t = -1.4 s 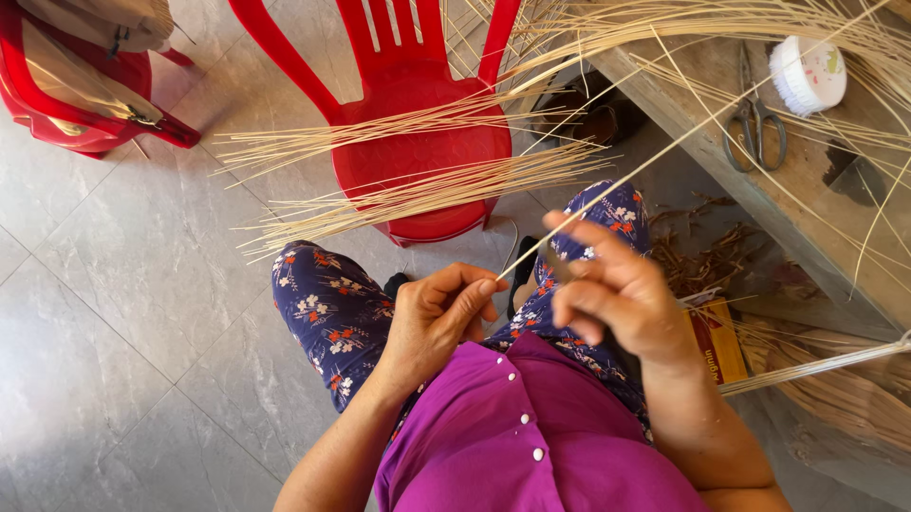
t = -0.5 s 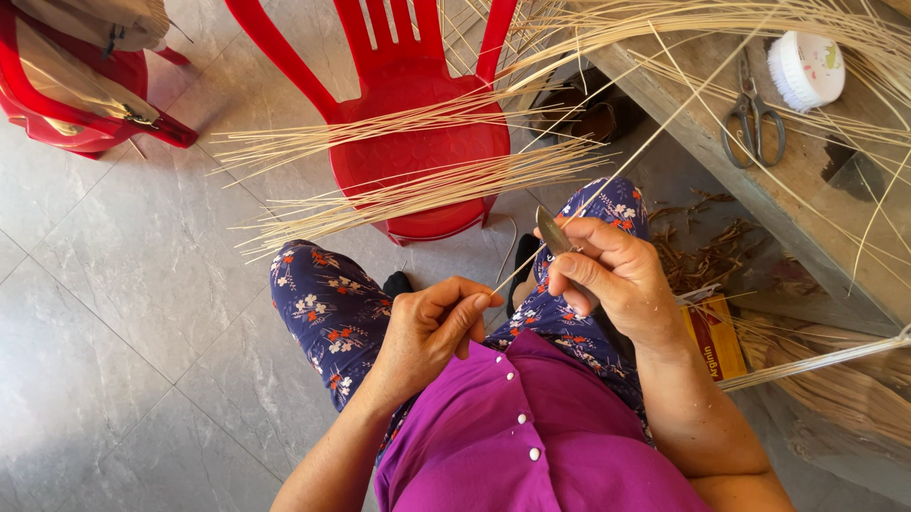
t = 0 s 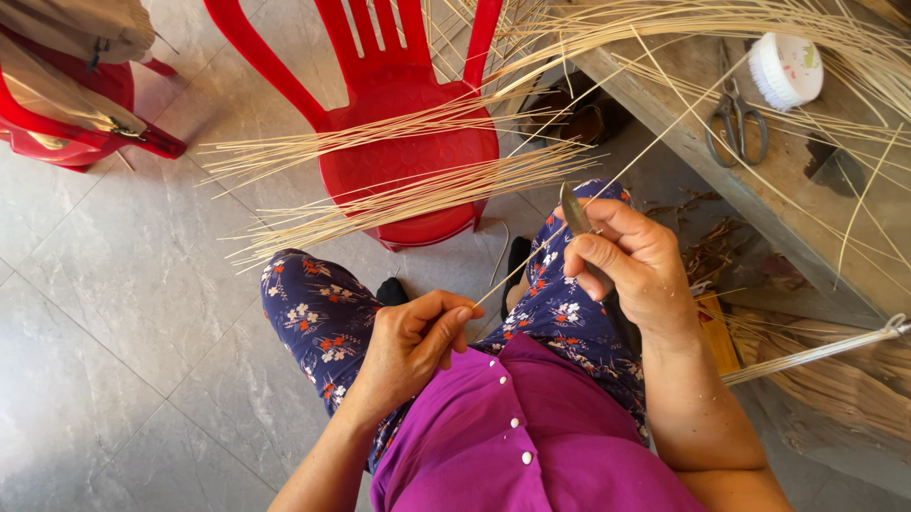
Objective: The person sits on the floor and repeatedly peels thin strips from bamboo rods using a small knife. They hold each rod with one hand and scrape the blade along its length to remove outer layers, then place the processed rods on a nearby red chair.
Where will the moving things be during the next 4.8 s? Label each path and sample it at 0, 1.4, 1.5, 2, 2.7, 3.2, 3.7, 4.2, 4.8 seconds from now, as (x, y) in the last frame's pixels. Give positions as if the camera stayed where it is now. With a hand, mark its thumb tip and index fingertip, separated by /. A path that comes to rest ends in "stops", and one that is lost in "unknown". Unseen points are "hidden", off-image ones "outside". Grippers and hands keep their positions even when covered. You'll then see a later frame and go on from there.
small knife with black handle: (598, 267) (582, 277) (593, 268) (560, 284) (578, 269) (562, 278) (564, 275) (530, 292) (560, 273)
thin bamboo rod: (572, 222) (548, 229) (551, 225) (542, 231) (545, 228) (542, 228) (539, 226) stops
left hand: (465, 311)/(477, 315) (474, 288)/(486, 280) (466, 290)/(478, 284) (472, 294)/(483, 289) (466, 294)/(473, 287) (471, 293)/(478, 289) (472, 293)/(479, 280) (467, 291)/(473, 288) (465, 293)/(470, 284)
right hand: (580, 237)/(566, 214) (562, 249)/(545, 219) (575, 240)/(557, 208) (539, 265)/(523, 242) (559, 248)/(543, 217) (543, 256)/(527, 232) (545, 254)/(529, 223) (514, 281)/(496, 252) (542, 252)/(526, 224)

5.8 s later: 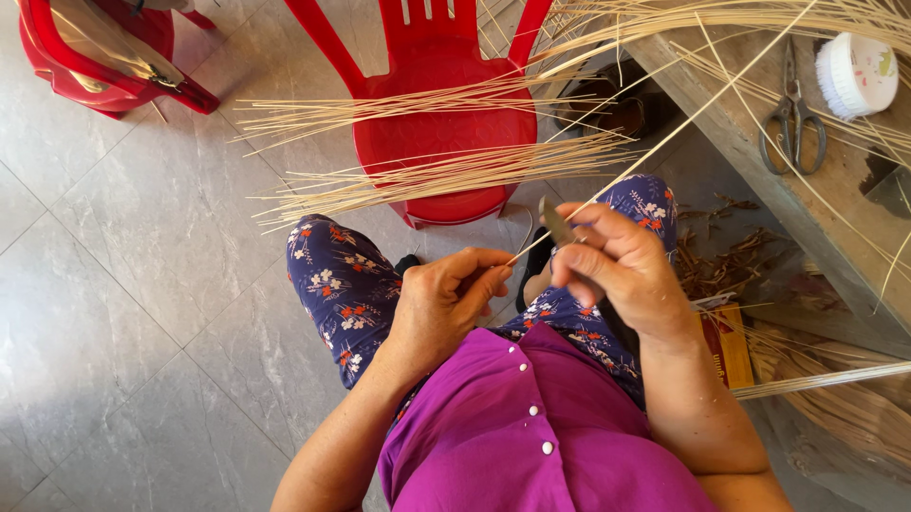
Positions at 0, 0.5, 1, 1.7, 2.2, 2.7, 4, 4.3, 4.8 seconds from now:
small knife with black handle: (584, 270) (554, 282) (549, 287) (541, 292) (557, 282) (582, 270) (591, 262) (573, 266) (563, 272)
thin bamboo rod: (572, 215) (565, 213) (549, 218) (550, 219) (556, 214) (568, 212) (574, 209) (573, 209) (564, 210)
left hand: (503, 271)/(509, 263) (501, 269)/(506, 258) (497, 265)/(504, 248) (495, 262)/(501, 254) (495, 271)/(504, 267) (487, 280)/(497, 278) (484, 285)/(493, 276) (476, 287)/(485, 280) (497, 276)/(510, 264)
right hand: (569, 251)/(554, 215) (537, 270)/(521, 236) (533, 276)/(515, 230) (528, 281)/(508, 238) (543, 270)/(525, 227) (561, 248)/(548, 216) (575, 238)/(564, 208) (561, 251)/(548, 220) (548, 259)/(533, 228)

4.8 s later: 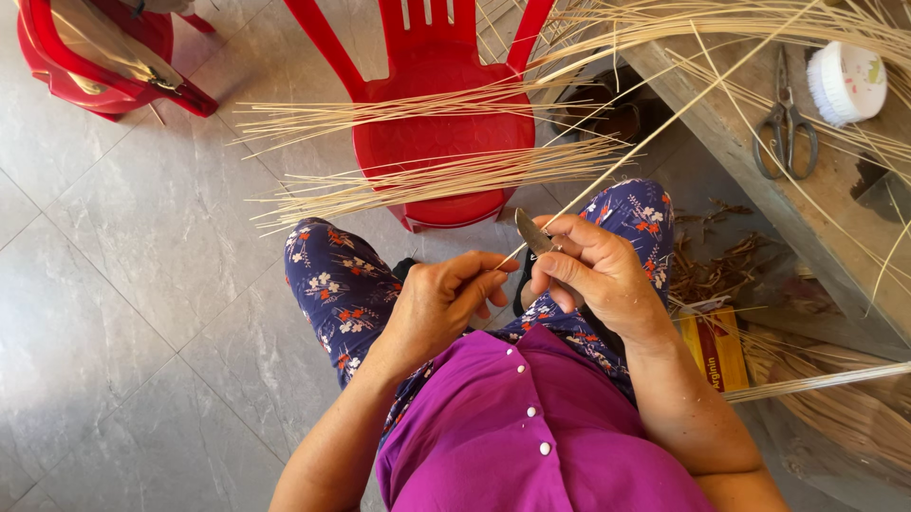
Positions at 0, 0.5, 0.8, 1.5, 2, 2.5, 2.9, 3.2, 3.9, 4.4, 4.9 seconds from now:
small knife with black handle: (562, 273) (606, 258) (573, 270) (583, 265) (668, 239) (736, 230) (786, 241) (697, 260) (673, 258) (676, 252) (678, 261)
thin bamboo rod: (564, 212) (576, 214) (566, 216) (573, 212) (572, 225) (546, 226) (407, 213) (378, 171) (402, 119) hidden hidden
left hand: (497, 277)/(510, 265) (479, 287)/(491, 280) (493, 276)/(503, 263) (495, 273)/(507, 264) (451, 285)/(463, 280) (403, 278)/(413, 274) (348, 250)/(352, 241) (340, 189)/(344, 184) (399, 113)/(403, 113) (417, 161)/(414, 158) (421, 155)/(418, 155)
right hand: (547, 260)/(533, 230) (592, 229)/(576, 207) (560, 253)/(546, 223) (573, 244)/(558, 218) (660, 200)/(648, 176) (745, 179)/(740, 155) (831, 186)/(853, 156) (722, 204)/(733, 172) (681, 208)/(679, 188) (685, 205)/(679, 185) (689, 209)/(684, 191)

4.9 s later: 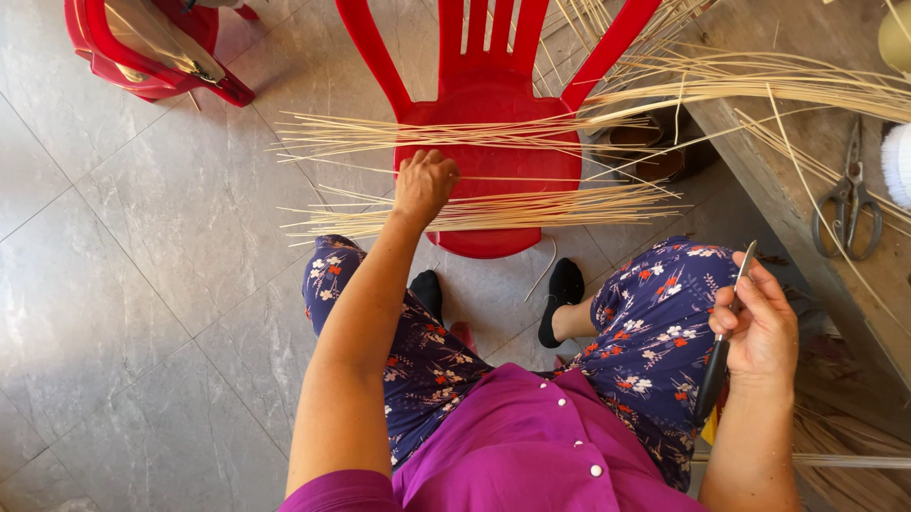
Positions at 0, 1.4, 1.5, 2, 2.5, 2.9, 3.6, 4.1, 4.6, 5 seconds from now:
small knife with black handle: (725, 330) (644, 424) (642, 419) (659, 403) (679, 397) (688, 373) (707, 392) (697, 407) (689, 403) (704, 394)
thin bamboo rod: (455, 176) (638, 254) (643, 254) (606, 242) (681, 269) (692, 264) (691, 285) (702, 298) (685, 294) (707, 305)
left hand: (456, 176)/(453, 175) (616, 259)/(644, 259) (624, 261)/(653, 260) (601, 252)/(625, 246) (669, 283)/(686, 269) (690, 263)/(700, 255) (687, 284)/(697, 251) (708, 316)/(727, 276) (690, 302)/(696, 265) (710, 337)/(740, 273)
right hand: (745, 278)/(741, 255) (658, 402)/(637, 303) (660, 390)/(650, 298) (680, 370)/(673, 302) (704, 361)/(699, 292) (720, 330)/(723, 258) (732, 361)/(744, 294) (707, 397)/(699, 291) (698, 376)/(708, 309) (715, 363)/(725, 299)

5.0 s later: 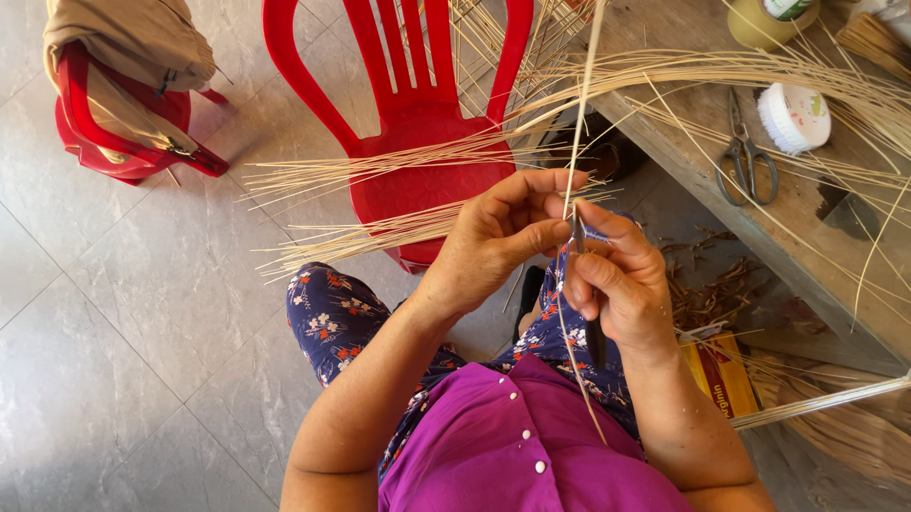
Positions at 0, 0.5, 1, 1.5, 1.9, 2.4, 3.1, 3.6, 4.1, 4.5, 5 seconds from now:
small knife with black handle: (587, 284) (701, 252) (703, 332) (652, 321) (584, 305) (665, 265) (598, 311) (572, 302) (643, 269) (695, 256) (604, 313)
thin bamboo rod: (567, 208) (556, 211) (390, 168) (554, 222) (567, 256) (540, 281) (518, 251) (532, 271) (530, 279) (516, 292) (517, 251)
left hand: (566, 225)/(580, 177) (529, 256)/(548, 227) (382, 214)/(389, 182) (495, 287)/(504, 272) (490, 316)/(499, 301) (443, 344)/(450, 332) (458, 313)/(471, 308) (463, 329)/(474, 321) (439, 342)/(451, 335) (428, 347)/(437, 341) (471, 297)/(479, 292)
right hand: (589, 258)/(582, 204) (730, 208)/(753, 160) (698, 283)/(709, 250) (639, 290)/(638, 237) (564, 289)/(549, 255) (657, 230)/(645, 205) (582, 289)/(565, 248) (552, 282)/(538, 259) (629, 234)/(617, 213) (697, 209)/(687, 191) (587, 289)/(577, 236)

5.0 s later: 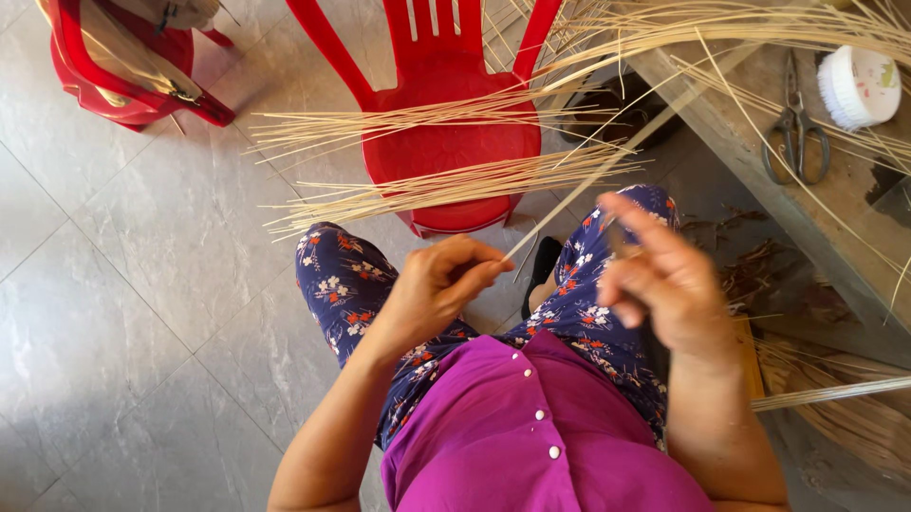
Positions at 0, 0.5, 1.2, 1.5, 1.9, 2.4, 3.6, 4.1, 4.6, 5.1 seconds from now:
small knife with black handle: (638, 292) (626, 266) (625, 263) (615, 268) (569, 291) (608, 271) (573, 306) (572, 323) (594, 385) (603, 312)
thin bamboo rod: (548, 220) (570, 227) (575, 228) (581, 227) (565, 232) (573, 227) (550, 228) (540, 231) (545, 212) (561, 223)
left hand: (495, 268)/(503, 263) (502, 287)/(503, 281) (516, 281)/(516, 275) (521, 284)/(524, 274) (519, 280)/(515, 272) (526, 274)/(528, 264) (523, 265)/(528, 252) (523, 249)/(537, 249) (537, 215)/(550, 216) (543, 247)/(552, 241)
right hand: (622, 266)/(613, 208) (609, 234)/(598, 186) (604, 230)/(591, 199) (593, 241)/(579, 214) (545, 282)/(532, 251) (587, 250)/(574, 214) (555, 289)/(558, 231) (565, 318)/(550, 281) (584, 392)/(557, 364) (588, 306)/(582, 241)

